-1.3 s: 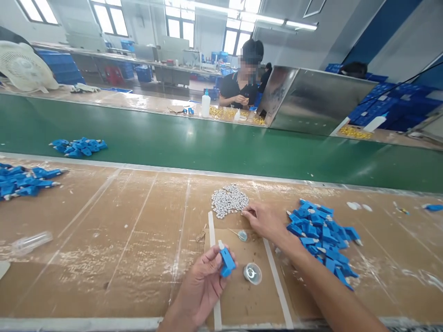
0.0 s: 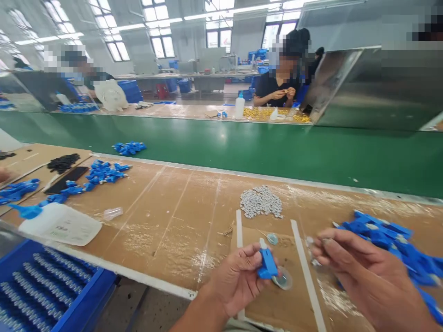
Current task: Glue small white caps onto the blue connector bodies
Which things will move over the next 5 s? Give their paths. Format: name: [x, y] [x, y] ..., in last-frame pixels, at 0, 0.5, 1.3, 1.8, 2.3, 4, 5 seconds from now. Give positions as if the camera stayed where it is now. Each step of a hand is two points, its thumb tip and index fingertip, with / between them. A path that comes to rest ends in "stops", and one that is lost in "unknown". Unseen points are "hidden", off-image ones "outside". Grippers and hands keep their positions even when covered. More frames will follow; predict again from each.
blue connector body: [268, 264] [280, 255] [282, 263] [282, 265] [282, 266] [211, 197] [208, 200]
small white cap: [324, 242] [302, 248] [300, 256] [292, 256] hidden hidden hidden
left hand: [262, 253]/[268, 250] [279, 245]/[283, 241] [280, 250]/[288, 258] [280, 253]/[286, 260] [281, 253]/[286, 260] [216, 188]/[209, 186] [345, 243]/[345, 229]
right hand: [322, 244]/[319, 235] [305, 251]/[300, 247] [306, 257]/[304, 262] [303, 262]/[295, 260] [308, 267]/[298, 261] [402, 206]/[400, 207] [349, 241]/[325, 239]

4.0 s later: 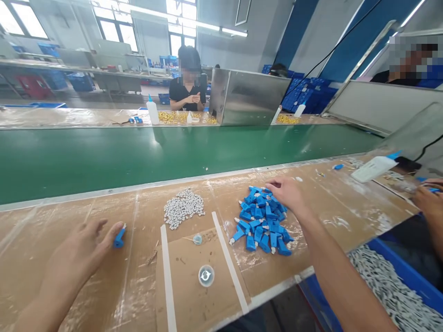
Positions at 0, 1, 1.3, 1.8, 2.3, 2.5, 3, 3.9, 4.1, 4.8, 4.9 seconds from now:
blue connector body: hidden [221, 237] [187, 236] [183, 252] [181, 251] [183, 252] [197, 267] [198, 270] [198, 270] [178, 267] [174, 270]
thin wooden glue stick: hidden hidden hidden hidden hidden [211, 276] [214, 252] [206, 255] [204, 259] [211, 256] [213, 234]
left hand: [121, 225]/[113, 224] [223, 240]/[228, 223] [189, 236]/[195, 231] [183, 251]/[188, 247] [179, 249]/[187, 249] [180, 247]/[187, 246] [194, 259]/[202, 265] [197, 260]/[204, 268] [196, 260]/[203, 266] [175, 263]/[181, 261] [172, 262]/[178, 260]
right hand: [264, 184]/[265, 184] [229, 234]/[217, 239] [219, 256]/[216, 253] [211, 279]/[210, 278] [213, 285]/[209, 287] [215, 269]/[215, 275] [223, 246]/[222, 248] [215, 254]/[211, 255] [214, 259]/[207, 262] [217, 264]/[215, 259] [215, 235]/[215, 236]

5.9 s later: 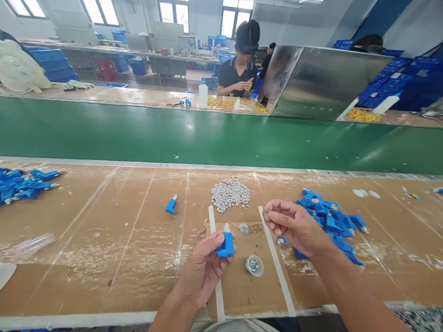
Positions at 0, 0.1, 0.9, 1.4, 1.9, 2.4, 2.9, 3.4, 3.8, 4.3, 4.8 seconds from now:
blue connector body: [226, 244] [232, 243] [263, 252] [267, 255] [266, 257] [266, 257] [160, 200] [168, 199] stops
blue connector body: hidden hidden hidden hidden hidden hidden hidden hidden [293, 217] [252, 241] [238, 239]
small white cap: [267, 215] [281, 220] [287, 248] [278, 246] hidden hidden hidden hidden hidden hidden hidden
left hand: [225, 235]/[230, 236] [231, 233]/[236, 234] [269, 243]/[275, 246] [273, 247]/[278, 245] [273, 248]/[277, 248] [275, 250]/[281, 254] [171, 191]/[165, 198] [231, 229]/[227, 220] [281, 241]/[275, 220] [251, 235]/[255, 238] [237, 232]/[240, 238]
right hand: [269, 212]/[266, 212] [281, 218]/[276, 218] [289, 248]/[284, 250] [280, 248]/[277, 252] [275, 249]/[279, 255] [274, 248]/[280, 254] [320, 207]/[321, 212] [309, 181]/[311, 179] [297, 215]/[294, 204] [271, 258]/[268, 252] [263, 257]/[261, 260]

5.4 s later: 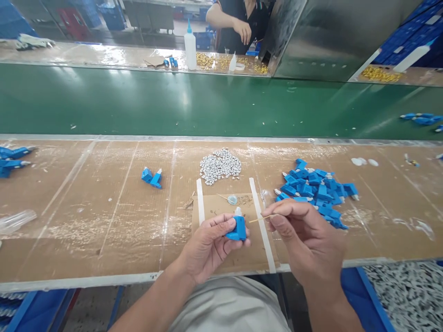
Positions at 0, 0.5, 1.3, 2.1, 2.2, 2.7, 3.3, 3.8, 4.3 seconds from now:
blue connector body: [237, 228] [239, 230] [213, 220] [209, 218] [212, 214] [233, 216] [230, 215] [230, 218] [230, 222]
thin wooden glue stick: [260, 219] [251, 220] [249, 217] hidden hidden hidden hidden hidden hidden
small white cap: hidden hidden hidden [237, 178] [241, 185] [242, 207] hidden hidden [234, 213]
left hand: [235, 221]/[242, 223] [238, 222]/[244, 223] [210, 214]/[215, 212] [208, 212]/[211, 211] [210, 209]/[216, 209] [232, 209]/[235, 209] [233, 211]/[235, 210] [233, 211]/[235, 213] [227, 215]/[234, 217]
right hand: [275, 217]/[274, 217] [265, 220]/[262, 220] [255, 215]/[250, 215] [237, 178]/[239, 183] [239, 183]/[240, 190] [246, 205]/[244, 213] [240, 209]/[239, 215] [240, 208]/[243, 216] [245, 205]/[245, 214]

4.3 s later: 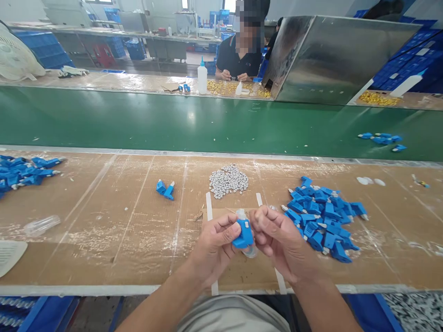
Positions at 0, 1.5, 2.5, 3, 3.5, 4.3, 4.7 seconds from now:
blue connector body: [244, 232] [149, 189] stops
blue connector body: hidden hidden [264, 212] [223, 219] [233, 228] [251, 245] [250, 246]
left hand: [241, 226]/[247, 229] [162, 194]/[154, 185] [258, 219]/[254, 214] [222, 215]/[219, 217] unknown
right hand: [257, 217]/[257, 227] [317, 172]/[320, 175] [279, 231]/[284, 213] [251, 238]/[249, 242] unknown

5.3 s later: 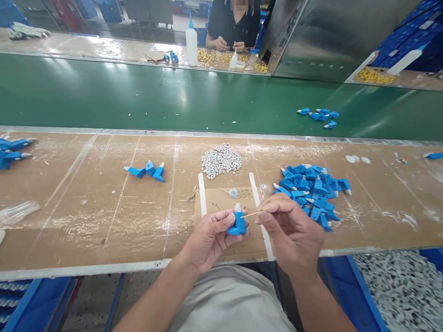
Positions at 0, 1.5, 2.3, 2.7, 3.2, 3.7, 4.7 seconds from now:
blue connector body: [238, 222] [199, 210] [220, 208] [230, 215] [234, 214] [236, 218] [237, 223]
small white cap: hidden hidden [282, 194] [272, 211] [253, 206] [252, 211] hidden
left hand: [237, 215]/[246, 215] [197, 204]/[203, 199] [217, 203]/[223, 199] [228, 205]/[235, 202] [236, 205]/[241, 205] [236, 207]/[241, 215] [236, 214]/[240, 219]
right hand: [264, 212]/[263, 214] [232, 170]/[234, 174] [282, 197]/[278, 188] [274, 209]/[270, 208] [255, 205]/[253, 206] [256, 212]/[252, 216] [259, 219]/[244, 222]

